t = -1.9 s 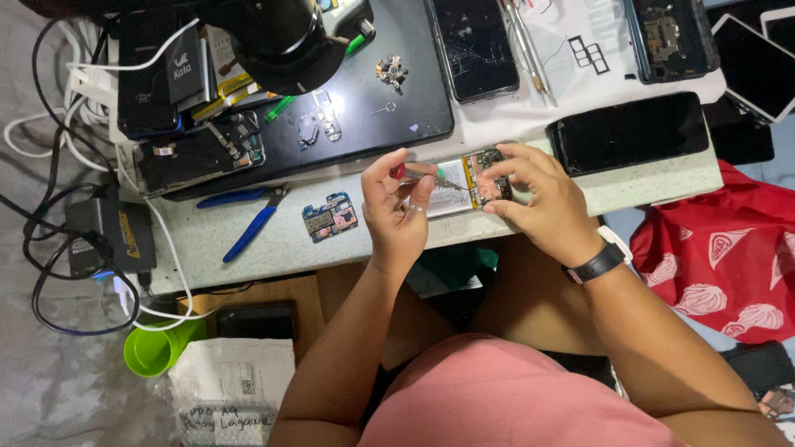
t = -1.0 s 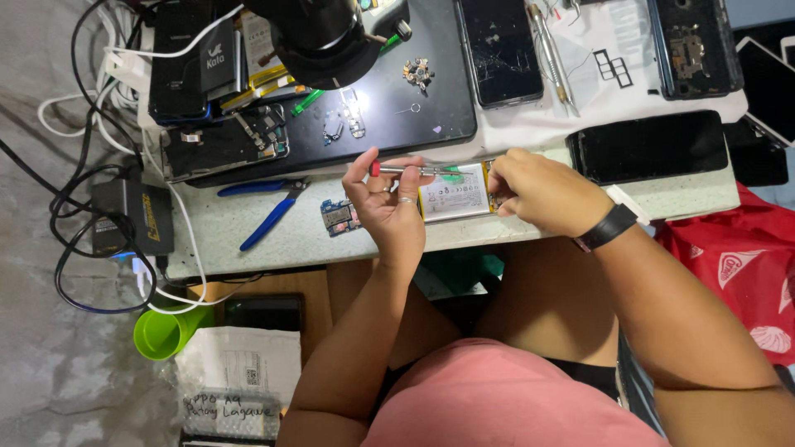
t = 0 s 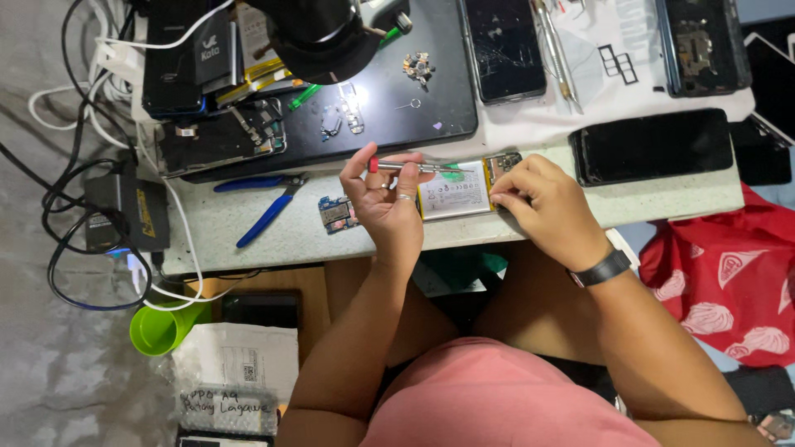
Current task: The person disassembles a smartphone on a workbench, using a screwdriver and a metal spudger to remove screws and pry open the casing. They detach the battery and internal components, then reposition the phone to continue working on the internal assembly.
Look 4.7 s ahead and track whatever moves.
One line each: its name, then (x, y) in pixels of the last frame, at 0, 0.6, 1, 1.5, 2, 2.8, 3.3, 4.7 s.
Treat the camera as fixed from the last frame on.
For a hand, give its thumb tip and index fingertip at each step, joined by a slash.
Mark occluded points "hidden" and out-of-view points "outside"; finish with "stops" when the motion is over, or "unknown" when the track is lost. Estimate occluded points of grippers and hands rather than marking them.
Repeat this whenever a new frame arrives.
red-capped precision screwdriver: (416, 168) (416, 167) (418, 167) (420, 167) (422, 168) (418, 162) (355, 165) (427, 119)
left hand: (411, 167)/(375, 149) (411, 166)/(376, 149) (414, 166)/(380, 148) (416, 166)/(381, 147) (417, 166)/(382, 147) (418, 164)/(383, 152) (349, 168)/(339, 168) (420, 126)/(417, 115)
right hand: (497, 197)/(498, 192) (507, 213)/(505, 201) (494, 219)/(499, 207) (497, 221)/(506, 184) (510, 203)/(502, 196) (508, 188)/(507, 187) (514, 188)/(525, 196) (516, 201)/(525, 197)

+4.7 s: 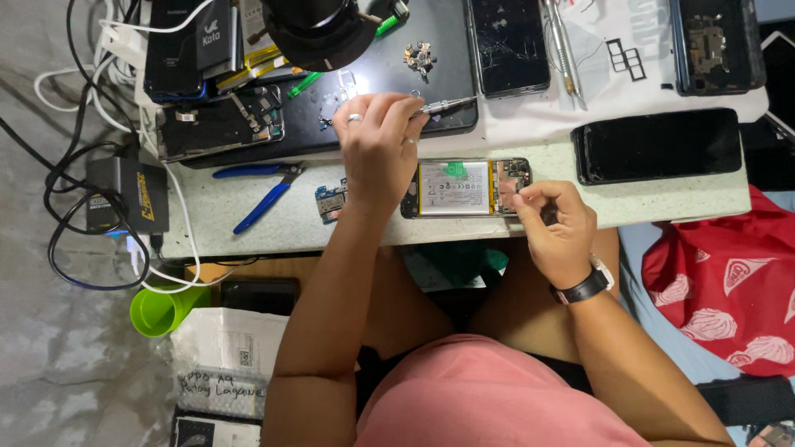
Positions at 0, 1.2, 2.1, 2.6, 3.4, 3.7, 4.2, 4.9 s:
left hand: (423, 116)/(420, 105) (456, 160)/(454, 158) (463, 163)/(459, 156) stops
right hand: (519, 196)/(529, 193) (494, 219)/(503, 198) (506, 170)/(509, 166) (511, 176)/(517, 178) (504, 163)/(508, 157) (500, 151)/(503, 147) (501, 166)/(499, 156) (491, 158)/(494, 145)

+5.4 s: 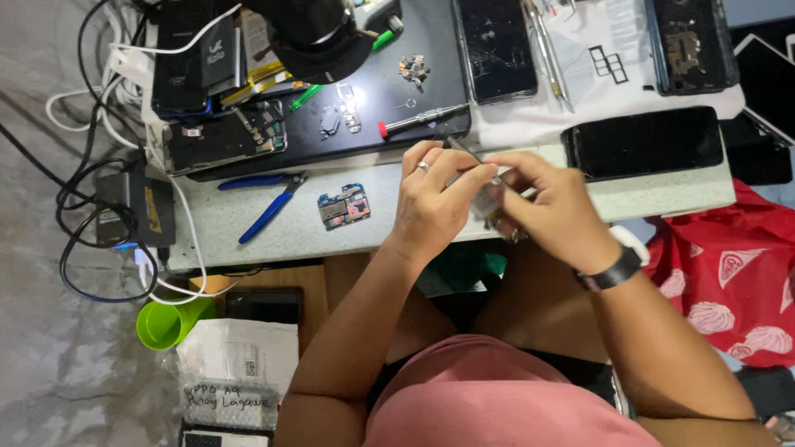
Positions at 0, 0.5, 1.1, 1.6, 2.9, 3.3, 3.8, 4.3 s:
opened smartphone chassis: (484, 189) (493, 183) (473, 190) (506, 207) (529, 200) (519, 181) (489, 187) (497, 177)
white phone battery with green pull tab: (481, 185) (489, 174) (499, 181) (511, 189) (484, 168) (418, 162) (416, 193) (498, 203)
left hand: (475, 176)/(492, 169) (446, 185)/(450, 174) (487, 197)/(474, 207) (523, 226)/(517, 224) (463, 173)/(449, 169) (411, 179)/(387, 145) (421, 206)/(405, 195) (441, 201)/(434, 176)
right hand: (499, 190)/(490, 169) (526, 166)/(515, 168) (486, 216)/(482, 187) (518, 187)/(487, 168) (569, 154)/(513, 141) (543, 161)/(544, 135) (508, 215)/(554, 154) (519, 208)/(509, 192)

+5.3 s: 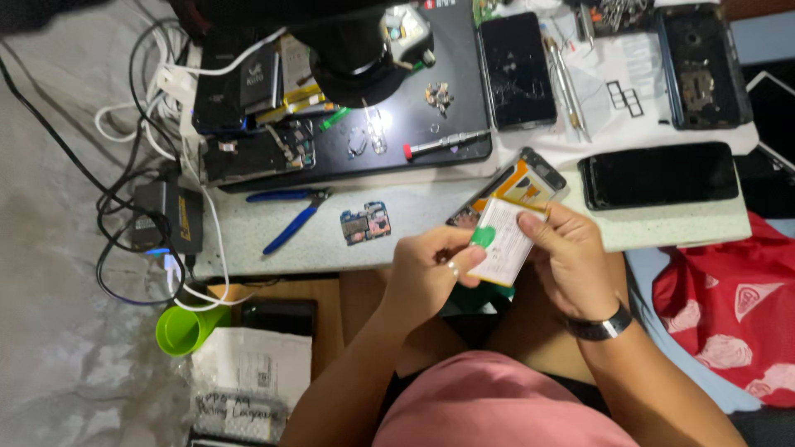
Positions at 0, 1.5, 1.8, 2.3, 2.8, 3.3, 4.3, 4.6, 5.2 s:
opened smartphone chassis: (508, 199) (508, 199) (507, 204) (532, 204) (505, 218) (495, 200) (493, 208) stops
white phone battery with green pull tab: (504, 242) (293, 63) stops
left hand: (478, 250)/(481, 237) (473, 239)/(456, 190) (493, 263)/(478, 195) (526, 286)/(477, 194) (470, 249)/(471, 175) (467, 235)/(458, 171) (448, 214)/(446, 206) (452, 218)/(423, 238) (452, 216)/(425, 238)
right hand: (526, 216)/(511, 206) (566, 204)/(579, 194) (529, 269)/(535, 249) (561, 249)/(555, 229) (546, 211)/(534, 205) (539, 199)/(546, 165) (529, 209)/(527, 200) (533, 204)/(537, 197) (581, 137)/(586, 146)

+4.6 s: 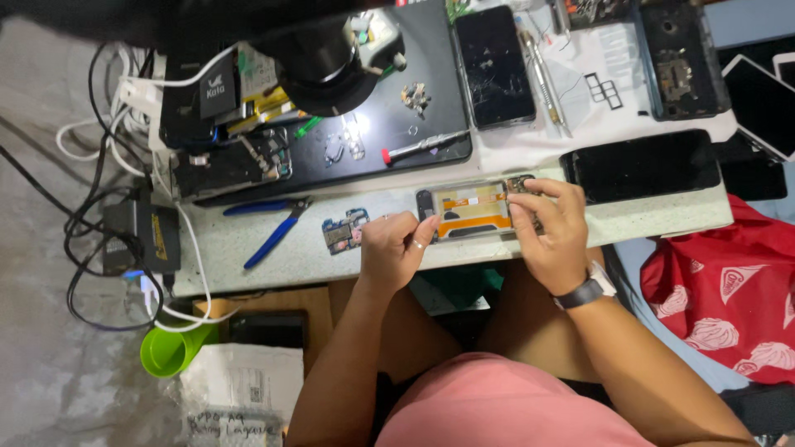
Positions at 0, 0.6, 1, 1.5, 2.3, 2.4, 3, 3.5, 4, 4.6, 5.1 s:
metal spudger with knurled handle: (540, 78) (540, 78) (542, 82) (579, 58) (437, 232) (425, 230) (480, 247) (481, 249) (493, 251) (494, 251) (485, 265)
left hand: (436, 222)/(409, 243) (437, 220)/(411, 244) (438, 220)/(414, 244) (442, 223)/(420, 244) (444, 242)/(444, 229) (438, 234)/(431, 225) (492, 242)/(485, 233) (492, 246)/(485, 239) (496, 258)/(493, 255) (500, 253)/(487, 262) (491, 254)/(483, 260)
right hand: (517, 203)/(520, 195) (561, 132)/(566, 140) (563, 127)/(571, 134) (608, 112)/(613, 112) (498, 260)/(502, 251) (507, 250)/(514, 231) (511, 235)/(521, 220) (511, 235)/(520, 219) (512, 236)/(519, 216) (511, 235)/(520, 216) (504, 238)/(513, 196)

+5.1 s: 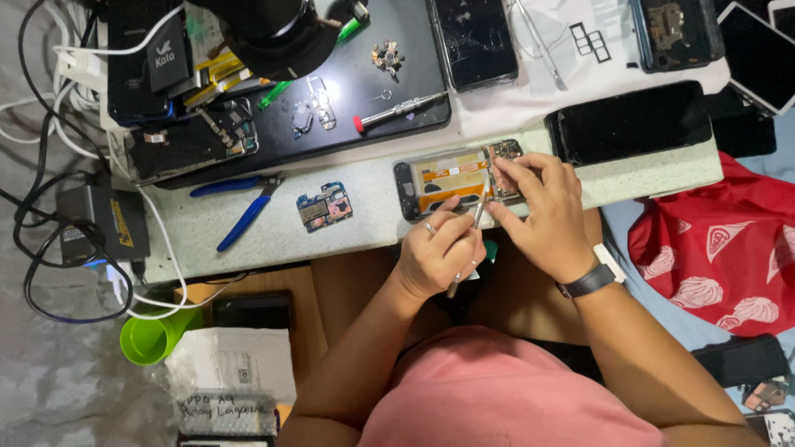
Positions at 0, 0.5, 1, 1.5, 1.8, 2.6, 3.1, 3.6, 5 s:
left hand: (477, 225)/(469, 233) (471, 234)/(465, 233) (472, 241)/(463, 243) (477, 246)/(467, 255) (479, 248)/(466, 265) (483, 247)/(470, 260) (483, 242)/(467, 263) (476, 239)/(470, 251) (476, 208)/(465, 214)
right hand: (491, 206)/(500, 161) (495, 200)/(500, 172) (498, 200)/(500, 172) (498, 200)/(501, 174) (498, 200)/(501, 175) (498, 200)/(501, 176) (497, 200)/(500, 180) (493, 199)/(501, 181) (492, 200)/(493, 183)

